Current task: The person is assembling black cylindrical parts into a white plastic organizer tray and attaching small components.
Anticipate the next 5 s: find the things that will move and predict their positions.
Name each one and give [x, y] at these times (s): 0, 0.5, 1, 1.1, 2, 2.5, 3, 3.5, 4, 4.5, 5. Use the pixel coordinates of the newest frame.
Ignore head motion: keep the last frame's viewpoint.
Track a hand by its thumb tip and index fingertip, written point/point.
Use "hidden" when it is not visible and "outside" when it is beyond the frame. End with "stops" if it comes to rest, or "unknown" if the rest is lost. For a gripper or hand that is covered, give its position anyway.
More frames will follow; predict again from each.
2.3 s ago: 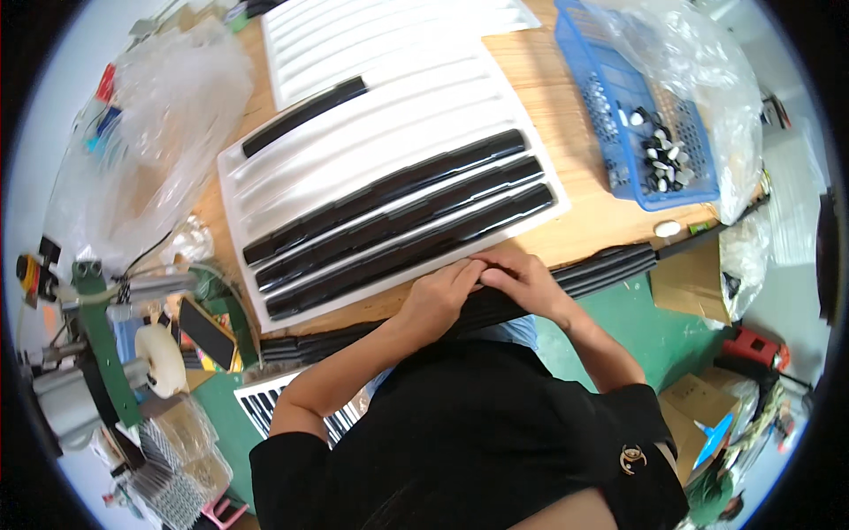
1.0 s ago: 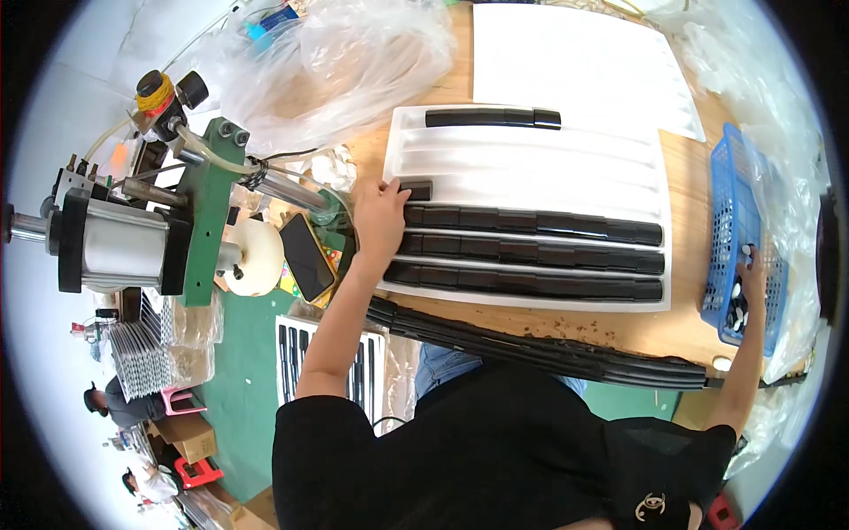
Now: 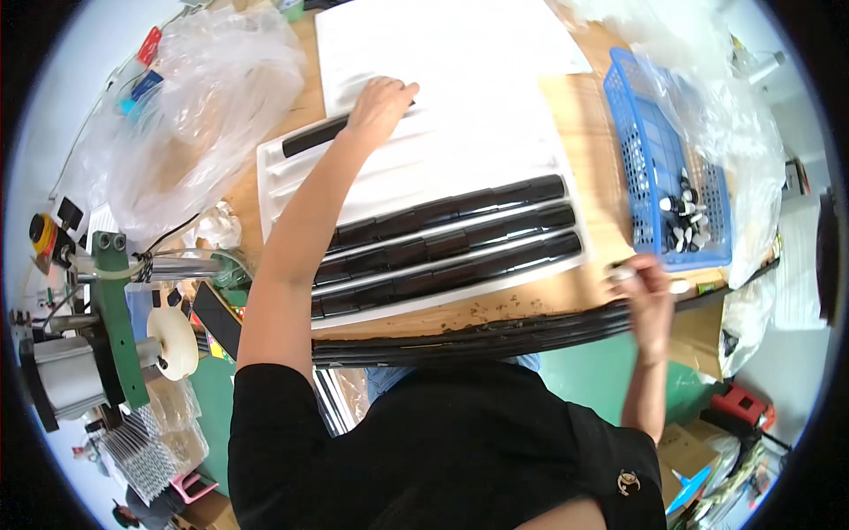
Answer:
glossy black tube cap: [407, 102] [496, 310] [521, 311] [522, 311] [503, 314] [325, 210] stops
glossy black tube cap: [379, 114] [379, 114] [379, 114] [379, 114] [379, 114] [379, 114] [379, 114] [381, 109] [381, 121] [510, 307] [511, 306]
small black-and-white insert: [622, 274] [513, 309] hidden hidden hidden hidden hidden hidden hidden hidden hidden
small black-and-white insert: hidden hidden hidden hidden hidden hidden [694, 185] [512, 307] [509, 304] hidden hidden
left hand: [399, 106]/[413, 91] [500, 322]/[507, 293] [516, 320]/[524, 301] [510, 319]/[519, 301] [496, 314]/[500, 295] [324, 210]/[308, 202] [349, 159]/[359, 141] [382, 118]/[385, 102] [390, 134]/[385, 119] [502, 315]/[516, 293] [508, 315]/[518, 296]
right hand: [641, 260]/[646, 250] [516, 315]/[521, 297] [518, 317]/[523, 297] [515, 316]/[519, 296] [533, 302]/[528, 284] [673, 207]/[670, 187] [687, 199]/[687, 190] [514, 310]/[520, 294] [512, 310]/[517, 294] [515, 313]/[517, 295] [521, 310]/[516, 296]

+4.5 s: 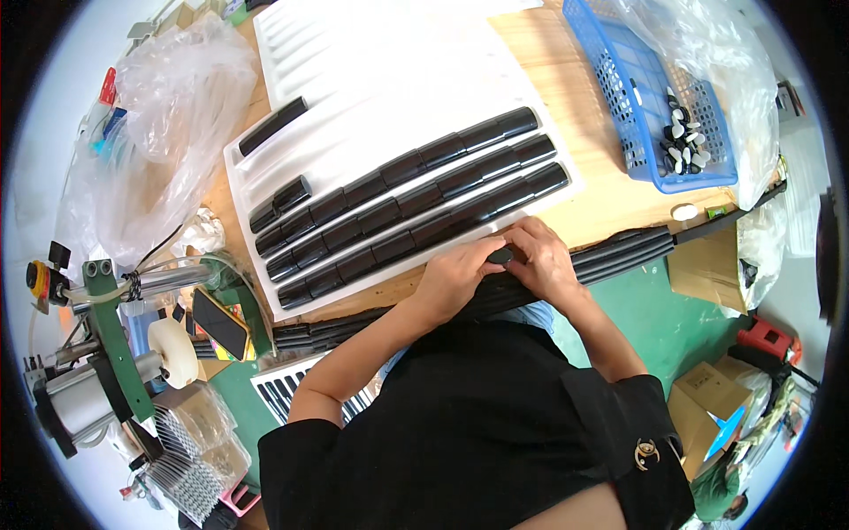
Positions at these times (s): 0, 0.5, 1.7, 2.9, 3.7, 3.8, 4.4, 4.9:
glossy black tube cap: [499, 256] [499, 254] [380, 182] [321, 172] stops
glossy black tube cap: [292, 110] [292, 110] [292, 110] [286, 106] [339, 205] [351, 219] [494, 261] [490, 260]
small black-and-white insert: hidden hidden hidden hidden [664, 114] [681, 109] hidden hidden
left hand: [492, 266]/[501, 239] [499, 264]/[504, 242] [370, 184]/[357, 166] [299, 116]/[299, 107] [348, 213]/[332, 182] [363, 230]/[347, 198] [489, 272]/[493, 244] [485, 266]/[494, 243]
right hand: [508, 261]/[505, 242] [509, 256]/[504, 243] [676, 109]/[679, 102] [661, 145]/[658, 132] [666, 121]/[664, 120] [676, 125]/[677, 116] [497, 265]/[495, 232] [500, 257]/[493, 235]

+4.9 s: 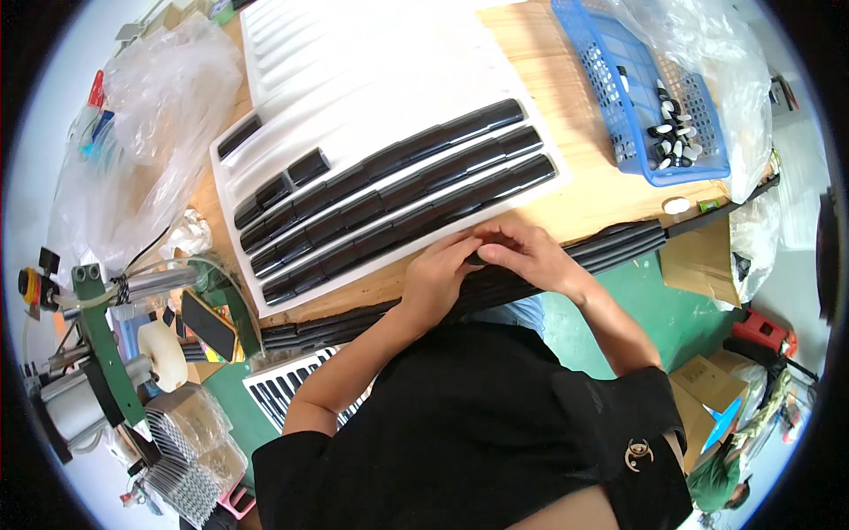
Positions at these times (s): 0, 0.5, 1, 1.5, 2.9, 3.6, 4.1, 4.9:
glossy black tube cap: [476, 256] [475, 258] [341, 145] [332, 154] stops
glossy black tube cap: [248, 127] [248, 127] [248, 127] hidden [478, 251] [461, 230] [383, 130] hidden
left hand: [471, 262]/[480, 238] [470, 265]/[472, 243] [350, 158]/[329, 142] [283, 133]/[284, 118] [465, 262]/[477, 238] [453, 241]/[452, 209] [383, 143]/[366, 126] [463, 258]/[477, 237]
right hand: [486, 253]/[479, 230] [494, 253]/[484, 231] [628, 99]/[632, 95] [655, 121]/[662, 116] [490, 261]/[484, 224] [537, 212]/[525, 186] [649, 133]/[642, 109] [510, 253]/[502, 214]

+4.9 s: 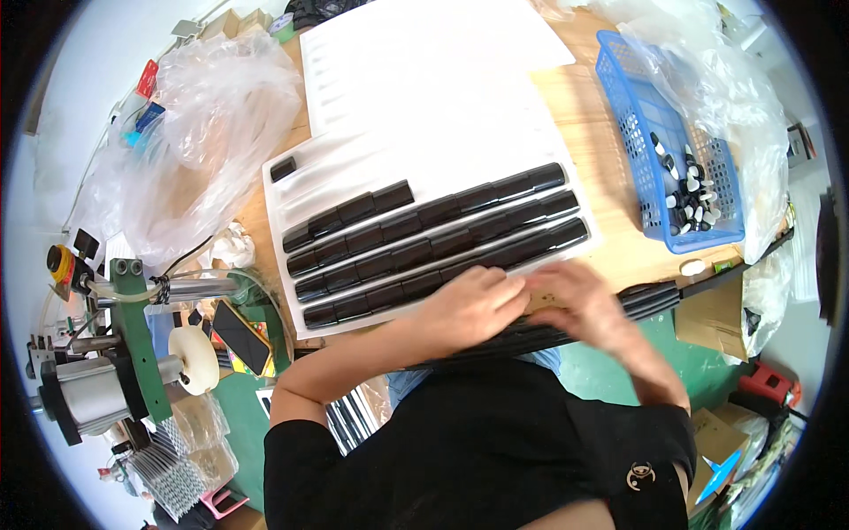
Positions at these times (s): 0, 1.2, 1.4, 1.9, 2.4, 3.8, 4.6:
glossy black tube cap: hidden [455, 190] [441, 178] [430, 183] stops
glossy black tube cap: [283, 168] [283, 168] [283, 168] [283, 168] [307, 160] hidden [482, 166]
small black-and-white insert: hidden hidden hidden [659, 204] [529, 296] hidden hidden
left hand: [504, 309]/[519, 292] [455, 212]/[449, 190] [437, 188]/[427, 171] [340, 160]/[339, 159] [320, 177]/[317, 158] [519, 307]/[533, 286] [481, 177]/[468, 155]
right hand: [544, 307]/[543, 274] [656, 162]/[659, 144] [671, 168]/[673, 152] [657, 205]/[657, 190] [530, 303]/[537, 287] [534, 293]/[530, 275] [583, 282]/[582, 270]

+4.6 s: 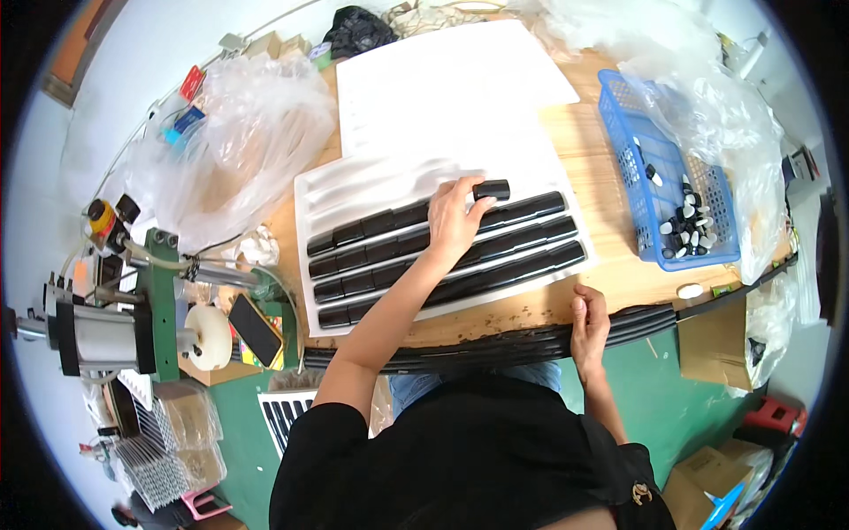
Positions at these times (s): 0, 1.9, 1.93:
glossy black tube cap: [491, 191] [474, 198] [474, 198]
left hand: [490, 201]/[478, 181] [371, 335]/[346, 312] [368, 337]/[342, 314]
right hand: [580, 300]/[580, 290] [576, 317]/[580, 311] [571, 317]/[576, 311]

